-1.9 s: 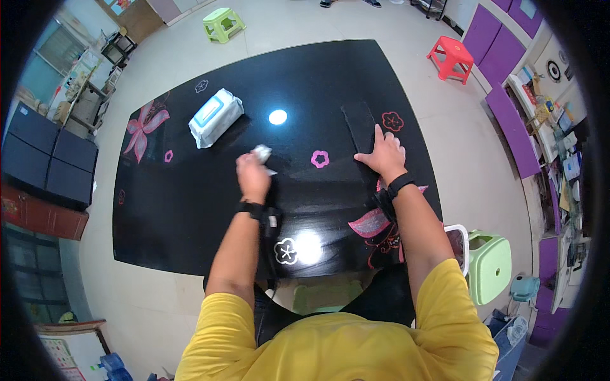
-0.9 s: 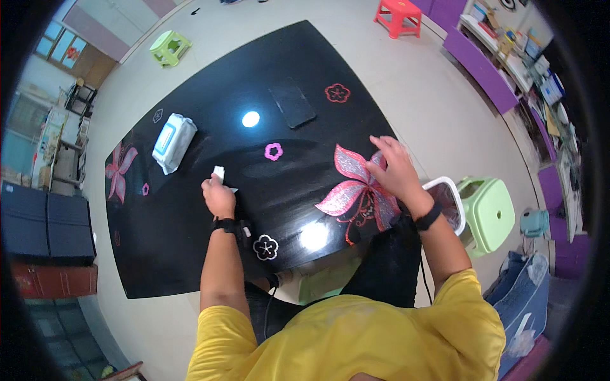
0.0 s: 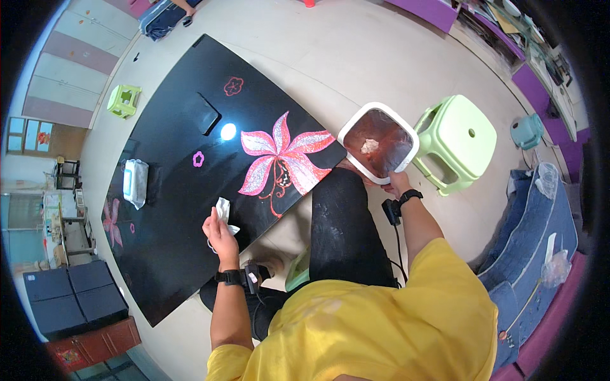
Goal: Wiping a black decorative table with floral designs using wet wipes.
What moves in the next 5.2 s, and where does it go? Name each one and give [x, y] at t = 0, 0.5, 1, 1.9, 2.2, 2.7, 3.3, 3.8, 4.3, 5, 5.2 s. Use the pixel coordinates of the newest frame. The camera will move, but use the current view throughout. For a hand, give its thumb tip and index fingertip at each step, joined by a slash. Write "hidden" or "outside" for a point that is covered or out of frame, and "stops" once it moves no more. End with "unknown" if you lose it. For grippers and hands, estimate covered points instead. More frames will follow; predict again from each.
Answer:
crumpled white wet wipe: [224, 211] [212, 223] [240, 189] [219, 233] [212, 233] [266, 163] [250, 212] [227, 175] [267, 133] [260, 118] [266, 107]
white-rimmed trash bin: [378, 143] [348, 124] [346, 118] stops
left hand: [220, 220]/[214, 207] [215, 231]/[208, 221] [238, 203]/[231, 190] [223, 249]/[210, 232] [216, 246]/[205, 235] [270, 179]/[261, 166] [255, 222]/[253, 218] [228, 190]/[226, 180] [269, 150]/[266, 139] [257, 129]/[259, 127] [250, 122]/[252, 112]
right hand: [387, 170]/[386, 171] [355, 123]/[359, 113] [303, 150]/[304, 128] [317, 129]/[323, 105] [304, 132]/[316, 109] [286, 149]/[290, 123] [287, 158]/[288, 138] [292, 143]/[294, 124] [293, 154]/[292, 134] [294, 158]/[292, 140] [296, 159]/[292, 140]

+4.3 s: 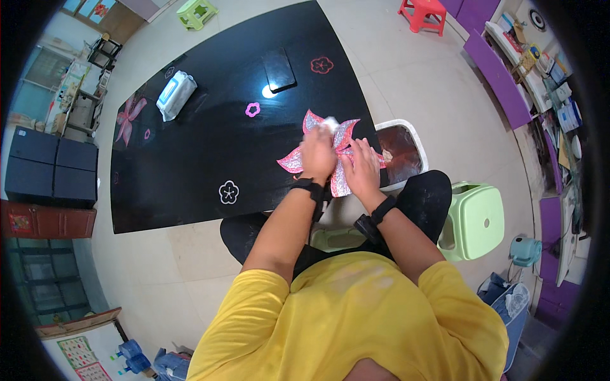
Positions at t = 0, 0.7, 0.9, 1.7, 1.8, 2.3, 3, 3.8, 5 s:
crumpled white wet wipe: [330, 125] [330, 108] [341, 101] [231, 94] [246, 91] [251, 109] [321, 80] [370, 122] [349, 132]
left hand: [323, 140]/[325, 129] [323, 115]/[324, 113] [319, 105]/[326, 97] [227, 105]/[228, 96] [240, 102]/[242, 93] [253, 122]/[252, 112] [313, 96]/[317, 81] [363, 136]/[378, 125] [356, 153]/[356, 139]
right hand: [343, 157]/[351, 139] [342, 161]/[350, 145] [343, 162]/[350, 145] [342, 169]/[345, 151] [342, 169]/[345, 151] [340, 165]/[345, 147] [370, 144]/[377, 129] [375, 143]/[378, 129] [392, 153]/[383, 144]

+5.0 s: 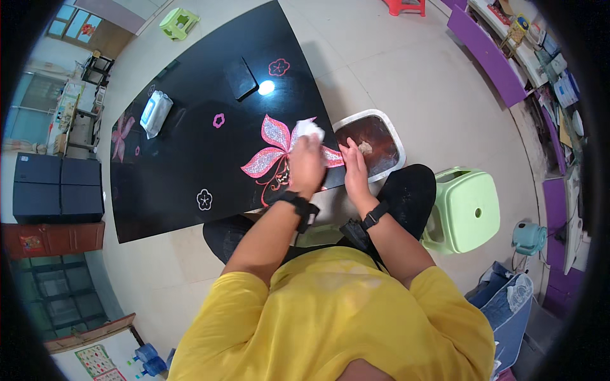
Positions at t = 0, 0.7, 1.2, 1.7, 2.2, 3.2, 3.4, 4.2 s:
crumpled white wet wipe: [307, 131] [240, 143] [268, 152] [291, 164] [255, 161] [327, 135] [238, 160] [306, 111]
left hand: [316, 152]/[315, 137] [237, 155]/[236, 149] [263, 165]/[264, 152] [285, 183]/[288, 167] [251, 176]/[252, 161] [316, 148]/[317, 134] [243, 167]/[242, 154] [298, 124]/[300, 110]
right hand: [353, 148]/[346, 139] [354, 151]/[347, 143] [355, 152]/[349, 144] [356, 152]/[348, 144] [367, 151]/[357, 147] [378, 149]/[367, 148] stops

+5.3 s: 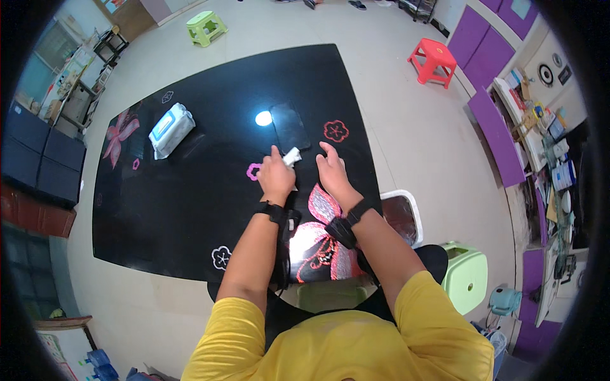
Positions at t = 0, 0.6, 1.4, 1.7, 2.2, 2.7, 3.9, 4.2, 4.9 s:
crumpled white wet wipe: [292, 156] [314, 226] [318, 220] [319, 220] [313, 234] [322, 254] [317, 278] [327, 276] [331, 280]
black smartphone: [290, 129] [318, 188] [326, 205] [327, 205] [326, 208] [332, 215] [334, 237] [335, 236] [334, 233]
left hand: [284, 165]/[273, 148] [307, 231]/[306, 207] [310, 220]/[305, 192] [311, 221]/[308, 192] [305, 238]/[310, 215] [313, 254]/[324, 231] [306, 279]/[314, 266] [317, 278]/[327, 265] [318, 286]/[332, 271]
right hand: [318, 155]/[322, 144] [343, 198]/[349, 189] [345, 196]/[346, 190] [345, 195]/[345, 189] [349, 215]/[349, 210] [343, 223]/[354, 203] [347, 263]/[354, 233] [340, 272]/[347, 243] [341, 272]/[347, 249]

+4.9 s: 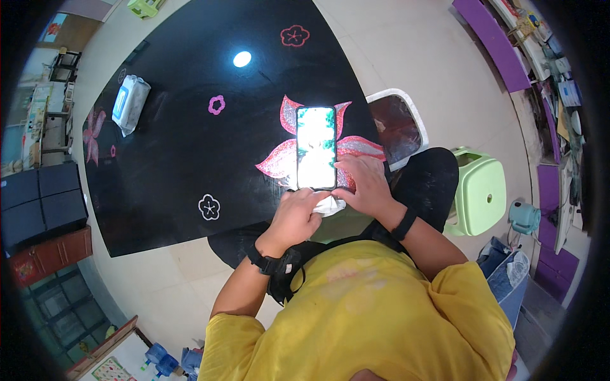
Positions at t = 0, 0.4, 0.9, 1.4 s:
crumpled white wet wipe: [328, 205] [329, 195] [289, 121] [366, 103]
black smartphone: [315, 148] [309, 135] [260, 40] [260, 40]
left hand: [315, 215]/[328, 194] [316, 202]/[325, 181] [285, 135]/[280, 122] [359, 122]/[361, 104]
right hand: [338, 193]/[338, 164] [334, 180]/[332, 154] [331, 148]/[330, 118] [382, 156]/[388, 141]

